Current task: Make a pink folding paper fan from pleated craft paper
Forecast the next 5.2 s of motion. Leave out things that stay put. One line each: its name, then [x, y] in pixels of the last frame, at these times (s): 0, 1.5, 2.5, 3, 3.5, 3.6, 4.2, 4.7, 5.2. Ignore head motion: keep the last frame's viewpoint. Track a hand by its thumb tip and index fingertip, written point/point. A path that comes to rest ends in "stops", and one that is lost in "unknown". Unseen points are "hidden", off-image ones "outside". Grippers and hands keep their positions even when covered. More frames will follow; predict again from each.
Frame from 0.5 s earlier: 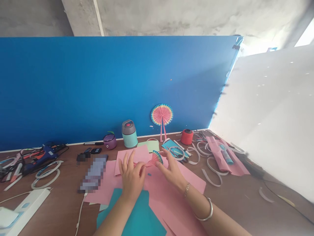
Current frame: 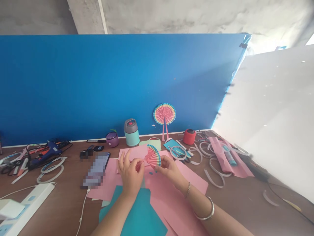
pleated pink paper bundle with teal edges: [151, 157] [152, 167] [147, 159] [146, 160] [147, 159] [147, 159] [144, 166] [146, 164] [140, 163]
red thread spool: [189, 137] [189, 137] [189, 137] [189, 137] [189, 137] [189, 137] [189, 137] [189, 136] [181, 133]
left hand: [141, 161]/[142, 163] [148, 165]/[151, 166] [152, 164]/[156, 166] [152, 164]/[156, 167] [152, 165]/[153, 171] [154, 166]/[154, 172] [147, 163]/[150, 163] [148, 162]/[153, 165] [144, 158]/[146, 159]
right hand: [154, 166]/[154, 162] [158, 168]/[155, 157] [157, 167]/[155, 167] [155, 169]/[153, 169] [158, 173]/[152, 171] [158, 172]/[151, 169] [170, 151]/[166, 154] [188, 137]/[193, 129] [184, 128]/[187, 126]

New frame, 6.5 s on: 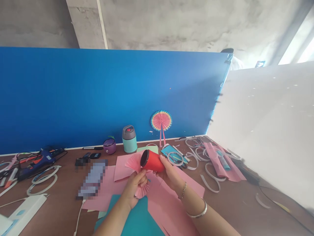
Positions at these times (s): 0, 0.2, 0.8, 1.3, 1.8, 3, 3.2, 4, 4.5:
pleated pink paper bundle with teal edges: [138, 173] [138, 173] [136, 170] [141, 171] [145, 171] [141, 166] [141, 164] [136, 167] [146, 177]
red thread spool: [153, 161] [154, 161] [163, 160] stops
left hand: [147, 170]/[140, 180] [145, 170]/[139, 179] [145, 168]/[143, 173] [143, 169]/[144, 173] [147, 170]/[148, 167] [149, 170]/[150, 168] [146, 168]/[149, 172] [138, 164]/[140, 164] [146, 172]/[147, 175]
right hand: [160, 156]/[155, 162] [161, 156]/[159, 157] [153, 172]/[148, 162] [154, 168]/[151, 168] [149, 173]/[147, 170] [152, 171]/[149, 172] [150, 172]/[149, 173] [154, 168]/[148, 167] [152, 176]/[145, 175]

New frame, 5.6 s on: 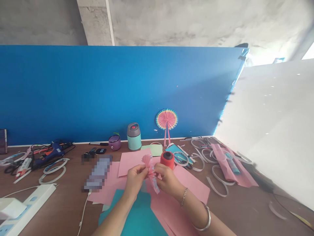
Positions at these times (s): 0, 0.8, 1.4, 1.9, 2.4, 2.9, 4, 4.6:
pleated pink paper bundle with teal edges: [151, 172] [156, 167] stops
left hand: [150, 169]/[151, 168] [153, 172]/[153, 162] [149, 170]/[150, 162] [149, 169]/[152, 162] [147, 168]/[151, 160] [147, 169]/[152, 162] [148, 168]/[147, 166] [147, 168]/[149, 169]
right hand: [155, 177]/[151, 180] [155, 174]/[155, 175] [158, 168]/[153, 169] [160, 163]/[156, 160] [159, 163]/[160, 152] [159, 164]/[158, 154] [159, 160]/[159, 168] [159, 160]/[159, 168]

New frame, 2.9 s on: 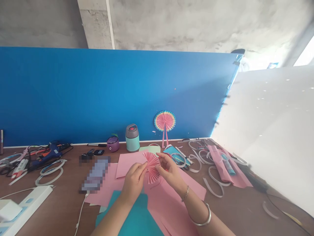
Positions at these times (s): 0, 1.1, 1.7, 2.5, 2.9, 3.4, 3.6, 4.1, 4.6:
left hand: [145, 170]/[149, 163] [146, 169]/[145, 167] [145, 169]/[146, 170] [148, 169]/[149, 168] [151, 170]/[153, 170] [152, 170]/[154, 171] [150, 170]/[152, 171] [151, 171]/[152, 173] [151, 171]/[154, 174]
right hand: [157, 165]/[156, 155] [157, 161]/[157, 169] [157, 161]/[157, 169] [146, 177]/[147, 173] [149, 174]/[151, 172] [150, 173]/[151, 171] [150, 174]/[151, 171] [150, 174]/[153, 174] [150, 173]/[152, 172]

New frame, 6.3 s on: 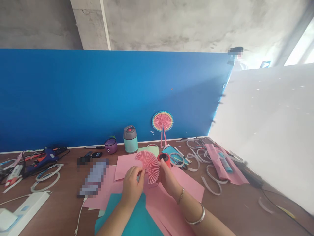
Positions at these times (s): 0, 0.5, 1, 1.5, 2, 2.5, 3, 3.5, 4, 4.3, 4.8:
pleated pink paper bundle with teal edges: [149, 167] [148, 165] [146, 166] [144, 165] [142, 165] [142, 166] [143, 168] [149, 175] stops
left hand: [144, 171]/[145, 174] [145, 169]/[145, 166] [144, 167]/[145, 166] [139, 165]/[143, 165] [138, 164]/[141, 164] [138, 166]/[140, 164] [141, 167]/[144, 165] [148, 172]/[152, 172] [149, 174]/[151, 175] [149, 177]/[151, 176] [150, 173]/[150, 175]

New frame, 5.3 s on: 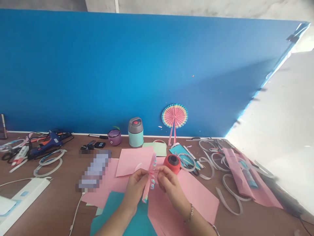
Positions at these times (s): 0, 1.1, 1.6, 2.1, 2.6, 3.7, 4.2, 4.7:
pleated pink paper bundle with teal edges: [150, 176] [154, 178] [144, 173] [139, 170] [135, 168] [145, 178] stops
left hand: [152, 173]/[151, 179] [153, 175]/[155, 181] [147, 171]/[148, 171] [143, 167]/[143, 166] [141, 165]/[141, 164] [151, 176]/[152, 179] [150, 177]/[151, 179] [148, 176]/[148, 177]
right hand: [158, 173]/[155, 172] [158, 184]/[154, 177] [160, 175]/[154, 173] [177, 165]/[168, 156] [166, 181]/[161, 170] [154, 177]/[151, 179] [155, 176]/[151, 179] [157, 176]/[152, 177]

